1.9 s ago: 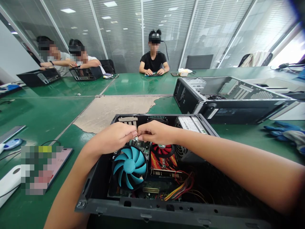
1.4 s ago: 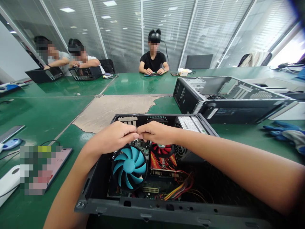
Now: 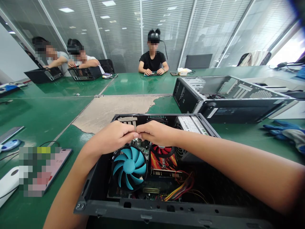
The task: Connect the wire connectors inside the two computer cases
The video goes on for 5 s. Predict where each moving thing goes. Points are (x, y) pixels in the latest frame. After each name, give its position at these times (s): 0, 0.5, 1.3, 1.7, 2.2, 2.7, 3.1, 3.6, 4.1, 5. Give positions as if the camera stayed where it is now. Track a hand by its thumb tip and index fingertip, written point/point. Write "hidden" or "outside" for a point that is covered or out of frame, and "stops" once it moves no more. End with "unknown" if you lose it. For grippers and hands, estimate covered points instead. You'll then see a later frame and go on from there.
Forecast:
left hand: (137, 134)/(130, 142) (136, 135)/(131, 140) (138, 134)/(129, 143) (136, 135)/(131, 138) (136, 133)/(128, 139) (137, 133)/(127, 140) (135, 136)/(132, 137) (132, 138)/(130, 140) (134, 138)/(129, 143) (132, 139)/(128, 143)

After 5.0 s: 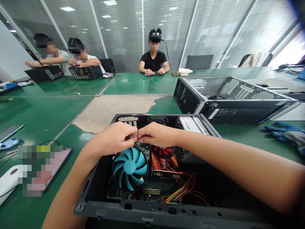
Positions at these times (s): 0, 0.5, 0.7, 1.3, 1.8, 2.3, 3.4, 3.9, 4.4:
right hand: (141, 141)/(139, 145) (141, 140)/(141, 144) (141, 139)/(143, 143) (141, 137)/(144, 142) (141, 135)/(143, 140) (141, 135)/(143, 139) (143, 136)/(142, 142) (140, 136)/(141, 141) (140, 136)/(137, 141)

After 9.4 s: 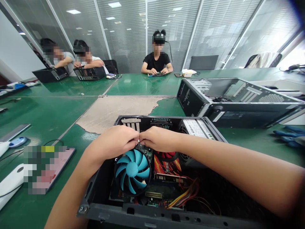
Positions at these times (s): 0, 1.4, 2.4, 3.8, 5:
small wire connector: (139, 140) (139, 137) (143, 136) (146, 134) (146, 133)
left hand: (136, 140)/(133, 146) (138, 138)/(133, 143) (139, 138)/(135, 140) (141, 135)/(140, 138) (144, 134)/(141, 136)
right hand: (143, 143)/(140, 145) (144, 140)/(139, 144) (148, 139)/(143, 143) (153, 136)/(149, 141) (152, 135)/(149, 140)

